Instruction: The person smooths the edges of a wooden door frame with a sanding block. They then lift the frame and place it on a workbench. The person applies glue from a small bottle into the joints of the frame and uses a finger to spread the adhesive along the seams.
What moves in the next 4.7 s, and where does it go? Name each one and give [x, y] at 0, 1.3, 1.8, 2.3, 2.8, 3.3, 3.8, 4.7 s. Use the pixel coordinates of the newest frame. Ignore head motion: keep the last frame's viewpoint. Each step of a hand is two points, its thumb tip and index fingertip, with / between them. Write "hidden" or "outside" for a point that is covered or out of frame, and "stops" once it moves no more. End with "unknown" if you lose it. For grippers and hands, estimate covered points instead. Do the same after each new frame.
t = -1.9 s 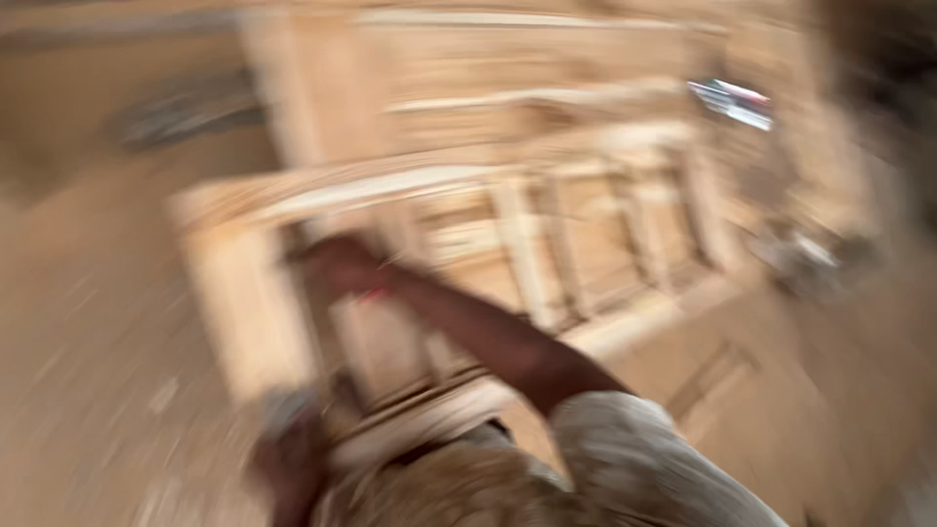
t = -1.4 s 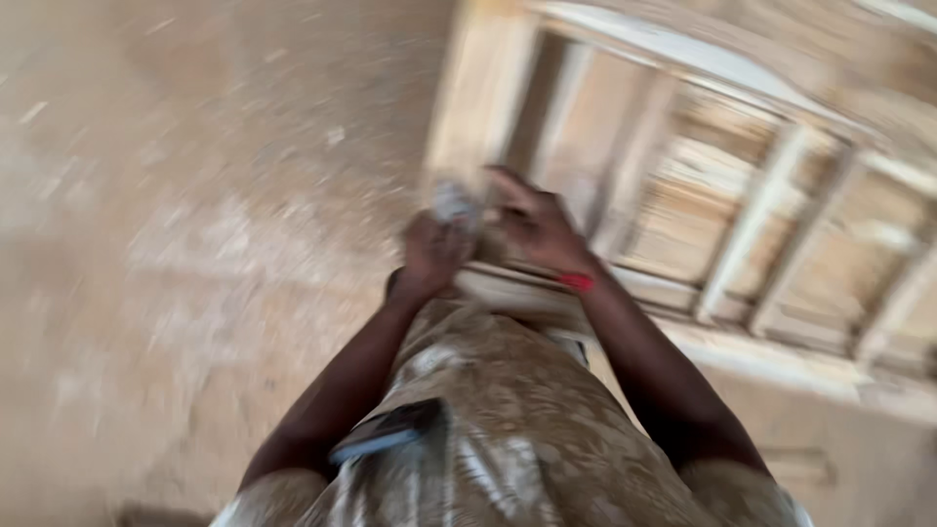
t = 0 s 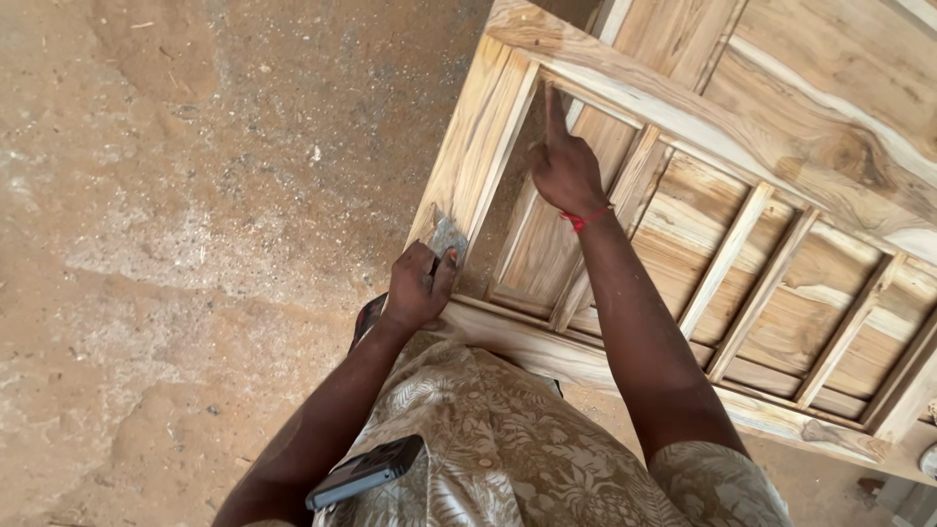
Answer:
flat metal scraper blade: [447, 237] [440, 244] [446, 243] [425, 205] [406, 254] [426, 244] [457, 262] [389, 270]
left hand: [452, 257]/[437, 269] [445, 261]/[434, 274] [449, 259]/[437, 276] [434, 225]/[424, 241] [419, 264]/[417, 256] [435, 254]/[438, 243] [468, 276]/[472, 268] [402, 282]/[399, 274]
right hand: [537, 149]/[560, 85] [556, 133]/[555, 79] [518, 124]/[542, 59] [527, 239]/[492, 209] [508, 269]/[473, 248] [529, 250]/[492, 228] [479, 304]/[458, 239] [482, 250]/[442, 219]

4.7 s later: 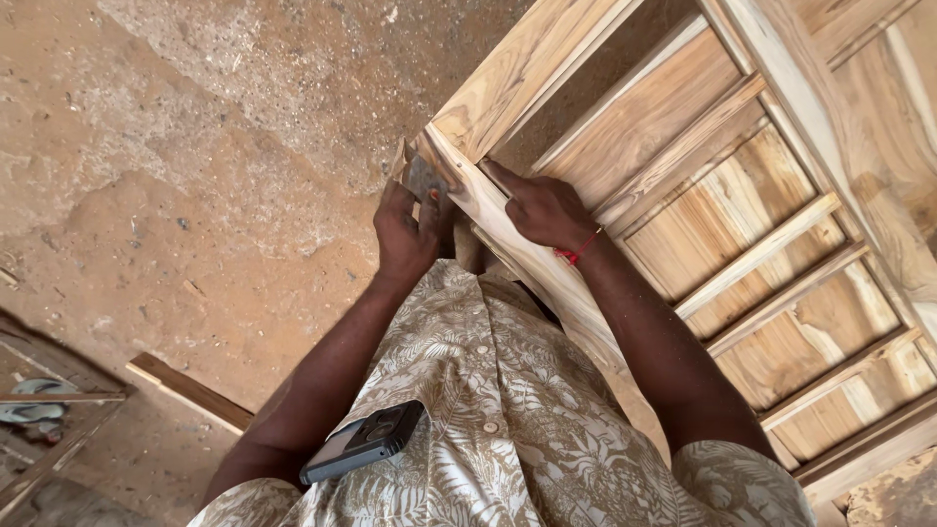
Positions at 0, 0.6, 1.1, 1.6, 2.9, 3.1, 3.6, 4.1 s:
flat metal scraper blade: [422, 176] [426, 183] [427, 186] [429, 189] [430, 192] [429, 192] [431, 198] [473, 150]
left hand: [429, 193]/[429, 185] [432, 201]/[419, 215] [436, 203]/[420, 221] [436, 205]/[419, 224] [439, 209]/[426, 228] [436, 211]/[422, 228] [438, 215]/[421, 232] [478, 168]/[475, 177]
right hand: [514, 202]/[489, 156] [521, 177]/[488, 159] [493, 201]/[490, 153] [522, 176]/[502, 140] [527, 201]/[494, 162] [541, 192]/[498, 168] [528, 198]/[486, 178] [728, 230]/[726, 201]

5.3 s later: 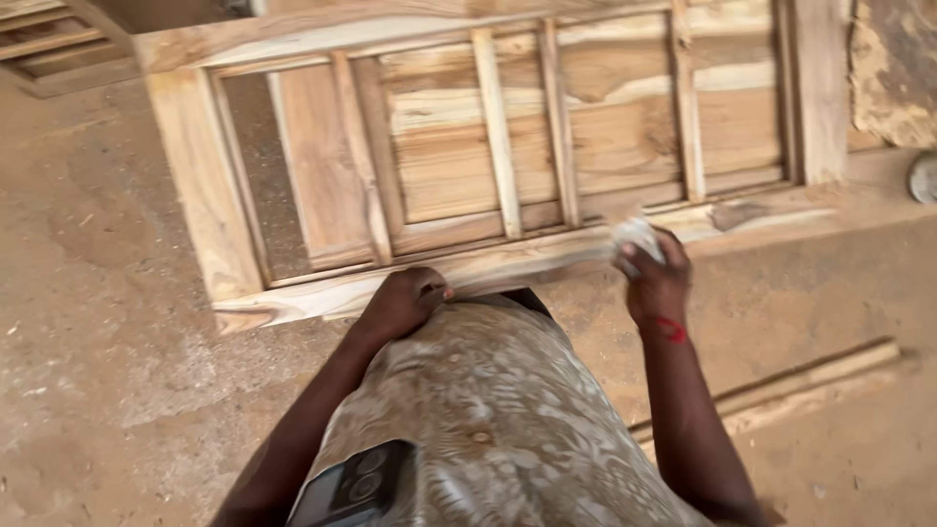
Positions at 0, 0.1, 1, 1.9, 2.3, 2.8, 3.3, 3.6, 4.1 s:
long wooden frame with crossbars: [501, 135] [501, 135] [501, 135] [501, 135] [501, 135] [501, 135] [522, 131] [570, 151] [714, 193]
flat metal scraper blade: [634, 239] [653, 251] [533, 42] [532, 53] [589, 133] [690, 291] [719, 307] [759, 278] hidden
left hand: [452, 291]/[442, 294] [449, 285]/[440, 285] [419, 241]/[420, 234] [423, 255]/[425, 241] [432, 238]/[432, 227] [491, 236]/[491, 234] [550, 271]/[526, 225] [577, 297]/[549, 246] [658, 343]/[649, 255]
right hand: [630, 248]/[640, 230] [642, 254]/[652, 238] [547, 82]/[529, 43] [551, 74]/[523, 51] [595, 150]/[577, 124] [700, 298]/[701, 278] [725, 314]/[719, 300] [767, 289]/[758, 273] outside

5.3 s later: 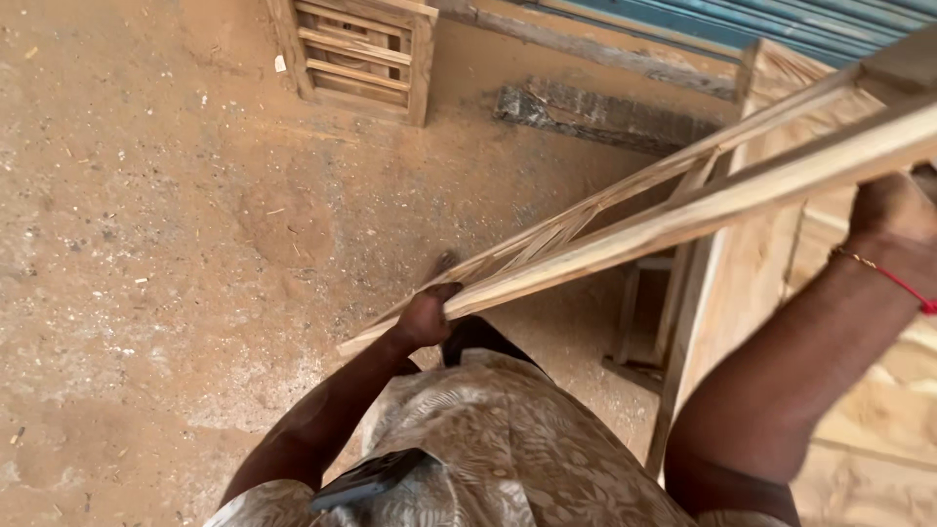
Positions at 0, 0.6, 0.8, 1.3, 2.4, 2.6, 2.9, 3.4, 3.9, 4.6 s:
long wooden frame with crossbars: [630, 220] [663, 44] outside outside outside outside outside [882, 153] stops
small square wooden frame with two bars: [356, 51] [356, 51] [356, 51] [356, 51] [356, 51] [356, 51] [356, 51] [356, 51] [356, 51] [329, 132]
flat metal scraper blade: hidden hidden hidden outside [848, 77] [845, 76] [813, 62] [784, 73] [770, 168] hidden
left hand: [458, 321]/[461, 285] [497, 169]/[507, 138] [579, 85]/[578, 45] [554, 6]/outside outside outside outside outside [403, 146]/[395, 154] [354, 169]/[349, 122]
right hand: outside/[934, 107] outside outside outside [845, 82]/[846, 69] [840, 81]/[841, 69] [809, 69]/[805, 57] [790, 76]/[786, 68] [767, 173]/[776, 174] [646, 399]/[647, 395]

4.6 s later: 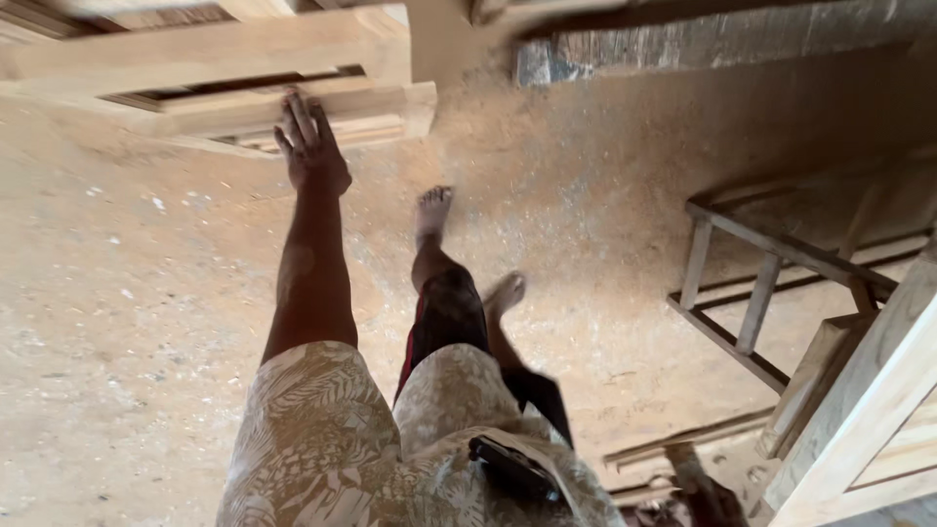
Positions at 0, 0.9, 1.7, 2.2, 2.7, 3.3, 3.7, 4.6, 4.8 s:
small square wooden frame with two bars: [293, 120] [504, 326] outside outside outside [850, 329] outside outside outside
flat metal scraper blade: hidden [642, 475] outside outside outside [744, 526] [859, 444] outside outside
left hand: [334, 161]/[310, 104] [378, 266]/[385, 239] outside [797, 98]/[783, 94] [818, 94]/[789, 78] [487, 360]/[491, 283] [616, 316]/[600, 276] outside outside
right hand: [710, 462]/[713, 456] [629, 475]/[626, 469] [600, 516]/[595, 516] outside outside [724, 519]/[736, 521] [847, 446]/[850, 437] outside outside

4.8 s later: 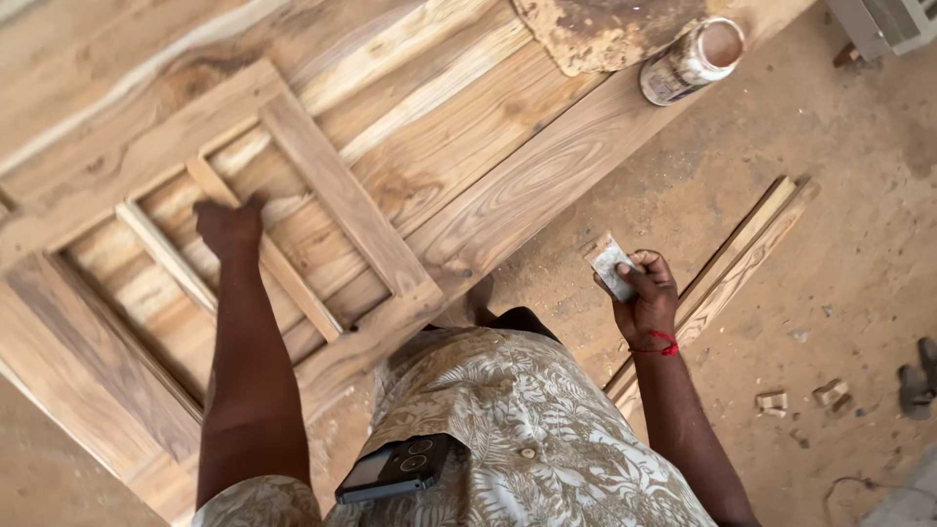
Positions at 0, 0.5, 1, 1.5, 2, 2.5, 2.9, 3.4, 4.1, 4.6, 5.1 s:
small square wooden frame with two bars: [220, 256] [226, 241] [350, 170] [363, 240] [269, 348] [329, 223] [323, 224] [364, 183] [354, 157] [342, 137] [361, 147]
flat metal scraper blade: [611, 265] [597, 206] [600, 123] stops
small yellow and white glue bottle: hidden hidden hidden [801, 83] [813, 88] [825, 93] [836, 98] [542, 205] [456, 99] [455, 108] [475, 133]
left hand: [260, 194]/[200, 204] [185, 171]/[156, 165] [267, 138]/[287, 159] [312, 194]/[316, 207] [324, 269]/[326, 271] [373, 204]/[365, 203] [330, 249]/[312, 187] [437, 122]/[454, 118] [453, 94]/[454, 73] [413, 71]/[402, 40] [435, 89]/[437, 67]
right hand: [625, 268]/[635, 260] [596, 208]/[599, 187] [729, 135]/[740, 117] [869, 104]/[889, 86] [721, 150]/[697, 154] [704, 125]/[688, 124] [839, 129]/[825, 113] [583, 199]/[579, 188] [466, 89]/[451, 67] [454, 134]/[452, 80] [482, 136]/[471, 109]

